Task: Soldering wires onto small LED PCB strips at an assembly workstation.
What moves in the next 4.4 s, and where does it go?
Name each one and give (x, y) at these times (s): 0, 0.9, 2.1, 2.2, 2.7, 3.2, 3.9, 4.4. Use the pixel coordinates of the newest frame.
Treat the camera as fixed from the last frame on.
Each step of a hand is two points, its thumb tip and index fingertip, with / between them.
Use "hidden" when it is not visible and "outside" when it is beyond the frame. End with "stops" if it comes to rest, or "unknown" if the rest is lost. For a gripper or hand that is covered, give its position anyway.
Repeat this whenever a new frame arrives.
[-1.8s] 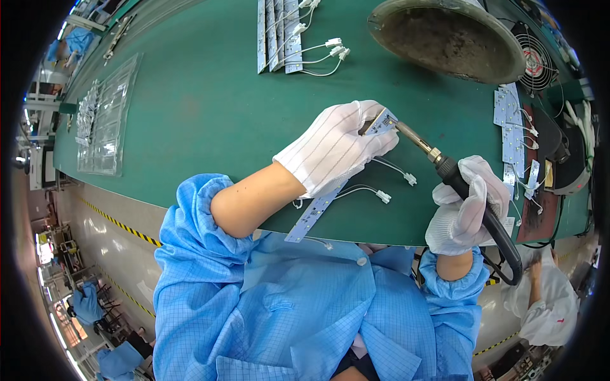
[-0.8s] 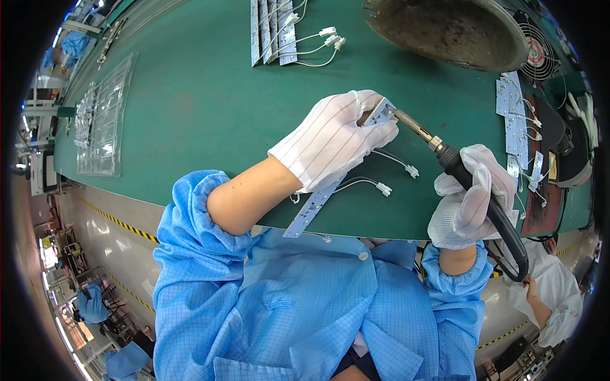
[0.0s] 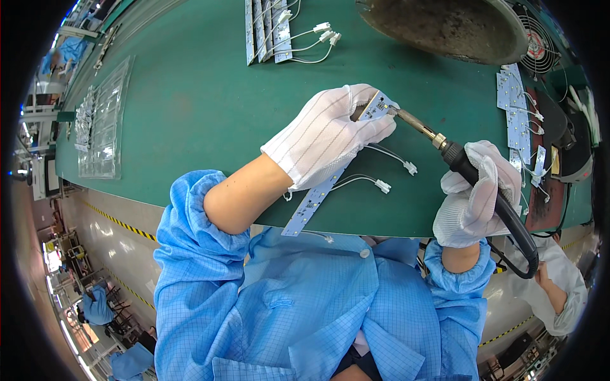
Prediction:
black-handled soldering iron: (457, 159) (473, 156) (467, 143) (468, 142) (466, 142) (465, 137) (493, 134) (480, 131)
LED strip with white wires: (335, 167) (302, 160) (158, 96) stops
LED strip with white wires: (250, 26) (250, 26) (250, 26) (250, 26) (250, 26) (258, 18) (274, 83) (332, 138)
left hand: (388, 126)/(383, 114) (301, 183)/(300, 139) (236, 45)/(252, 58) (237, 47)/(252, 59) (252, 26)/(227, 37) (268, 23)/(251, 36) (268, 106)/(266, 91) (320, 161)/(306, 137)
right hand: (480, 177)/(482, 148) (490, 168)/(489, 145) (489, 154)/(478, 137) (489, 152)/(479, 137) (489, 149)/(478, 133) (489, 141)/(476, 125) (512, 147)/(503, 124) (497, 144)/(491, 122)

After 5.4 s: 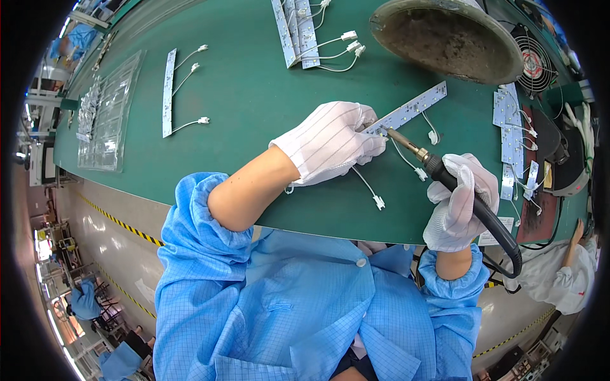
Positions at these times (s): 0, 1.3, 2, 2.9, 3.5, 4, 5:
black-handled soldering iron: (438, 170) (438, 172) (461, 167) (443, 173) (440, 172) (446, 175) (463, 167)
LED strip with white wires: (375, 130) (374, 130) (371, 144) (369, 147) (367, 147) (367, 146) (338, 172)
left hand: (377, 145)/(363, 152) (379, 148)/(367, 144) (362, 167)/(321, 157) (387, 150)/(365, 137) (386, 148)/(362, 134) (385, 146)/(360, 136) (383, 136)/(351, 109)
right hand: (460, 186)/(450, 162) (459, 183)/(449, 165) (472, 173)/(473, 158) (461, 187)/(463, 167) (460, 189)/(460, 163) (474, 183)/(456, 168) (478, 178)/(479, 162)

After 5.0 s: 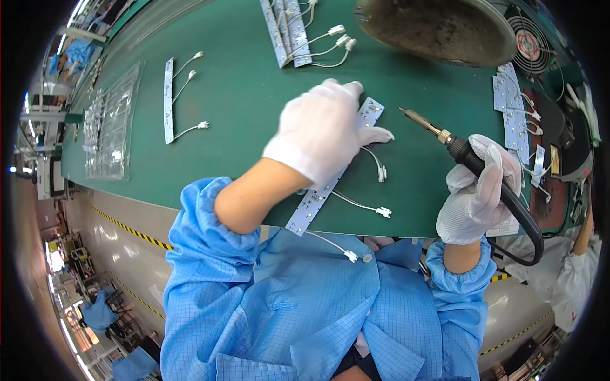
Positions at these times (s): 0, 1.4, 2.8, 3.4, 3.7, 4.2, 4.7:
black-handled soldering iron: (463, 153) (455, 157) (465, 150) (459, 141) (456, 140) (457, 139) (492, 135)
LED strip with white wires: (336, 167) (338, 171) (310, 170) (164, 102) stops
LED strip with white wires: (272, 29) (272, 29) (272, 29) (272, 29) (272, 29) (247, 11) (329, 157)
left hand: (380, 128)/(346, 103) (387, 139)/(376, 123) (310, 189)/(306, 153) (156, 82)/(153, 88) (291, 37)/(254, 40) (250, 15)/(252, 12) (316, 179)/(322, 157)
right hand: (480, 164)/(480, 148) (475, 167)/(474, 149) (495, 162)/(477, 140) (485, 140)/(470, 125) (477, 140)/(467, 124) (477, 142)/(470, 127) (518, 145)/(504, 124)

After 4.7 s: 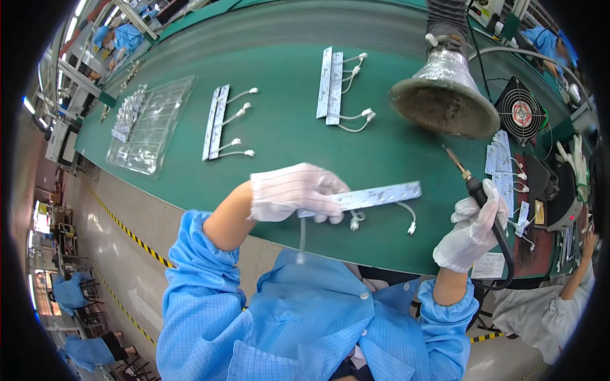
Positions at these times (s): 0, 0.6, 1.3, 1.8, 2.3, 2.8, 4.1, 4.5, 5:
black-handled soldering iron: (477, 190) (435, 211) (432, 211) (434, 212) (431, 214) (448, 207) (440, 210) (438, 209) (443, 211)
LED strip with white wires: (351, 200) (386, 181) (388, 181) (388, 180) (390, 179) (380, 197) (386, 189) stops
left hand: (340, 214)/(344, 200) (387, 190)/(380, 178) (386, 190)/(381, 176) (386, 191)/(381, 176) (387, 190)/(383, 177) (378, 208)/(360, 181) (396, 196)/(392, 191) (395, 198)/(393, 190) (398, 194)/(391, 185)
right hand: (496, 196)/(487, 182) (438, 215)/(455, 201) (450, 219)/(446, 206) (439, 218)/(456, 204) (449, 217)/(449, 206) (445, 214)/(471, 207) (454, 218)/(456, 203) (460, 219)/(451, 203) (451, 217)/(464, 202)

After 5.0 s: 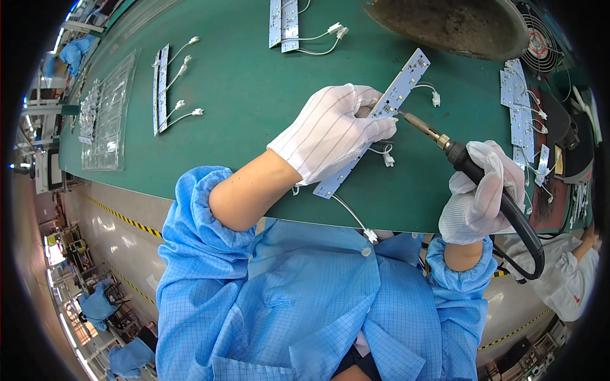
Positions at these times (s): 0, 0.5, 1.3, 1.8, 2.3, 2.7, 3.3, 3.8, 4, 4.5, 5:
black-handled soldering iron: (460, 158) (457, 156) (477, 154) (455, 160) (451, 159) (459, 161) (454, 159) (465, 148) (476, 151) (469, 142) (465, 138)
LED strip with white wires: (375, 123) (374, 122) (331, 171) (340, 174) (339, 174) (340, 172) (340, 171) (332, 167) (315, 170) (152, 99) (157, 94)
left hand: (394, 132)/(382, 119) (396, 135)/(384, 120) (393, 134)/(364, 109) (395, 141)/(380, 127) (398, 140)/(374, 125) (400, 139)/(373, 123) (397, 145)/(376, 124) (344, 186)/(321, 140) (319, 173)/(316, 135) (159, 86)/(154, 90) (243, 13)/(232, 15)
right hand: (471, 167)/(490, 148) (478, 168)/(483, 147) (490, 164)/(506, 148) (479, 168)/(482, 149) (478, 174)/(472, 149) (459, 176)/(493, 152) (483, 169)/(472, 151) (482, 160)/(488, 140) (482, 151)/(504, 139) (498, 143)/(480, 128) (494, 139)/(477, 124)

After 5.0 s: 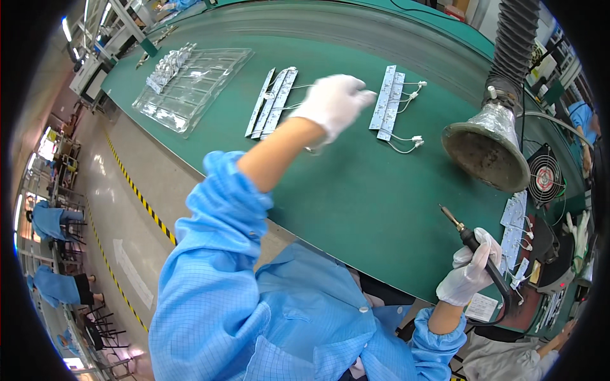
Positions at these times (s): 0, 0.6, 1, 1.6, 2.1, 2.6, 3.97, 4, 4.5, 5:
black-handled soldering iron: (469, 239) (470, 240) (487, 241) (454, 245) (451, 245) (454, 248) (464, 249) (463, 248) (458, 248) (465, 250)
LED strip with white wires: (383, 97) (368, 61) (391, 212) (419, 211) (420, 210) (420, 209) (414, 216) stops
left hand: (371, 95)/(357, 87) (378, 71)/(376, 66) (379, 229)/(383, 216) (418, 222)/(413, 207) (416, 220)/(414, 205) (420, 221)/(414, 205) (425, 224)/(414, 214) (426, 224)/(415, 213) (425, 224)/(417, 211) (426, 221)/(415, 208)
right hand: (487, 243)/(479, 232) (469, 246)/(491, 234) (501, 251)/(495, 236) (461, 253)/(467, 245) (466, 256)/(464, 243) (469, 259)/(466, 247) (473, 255)/(486, 248) (469, 253)/(487, 248) (472, 263)/(467, 249) (470, 257)/(483, 246)

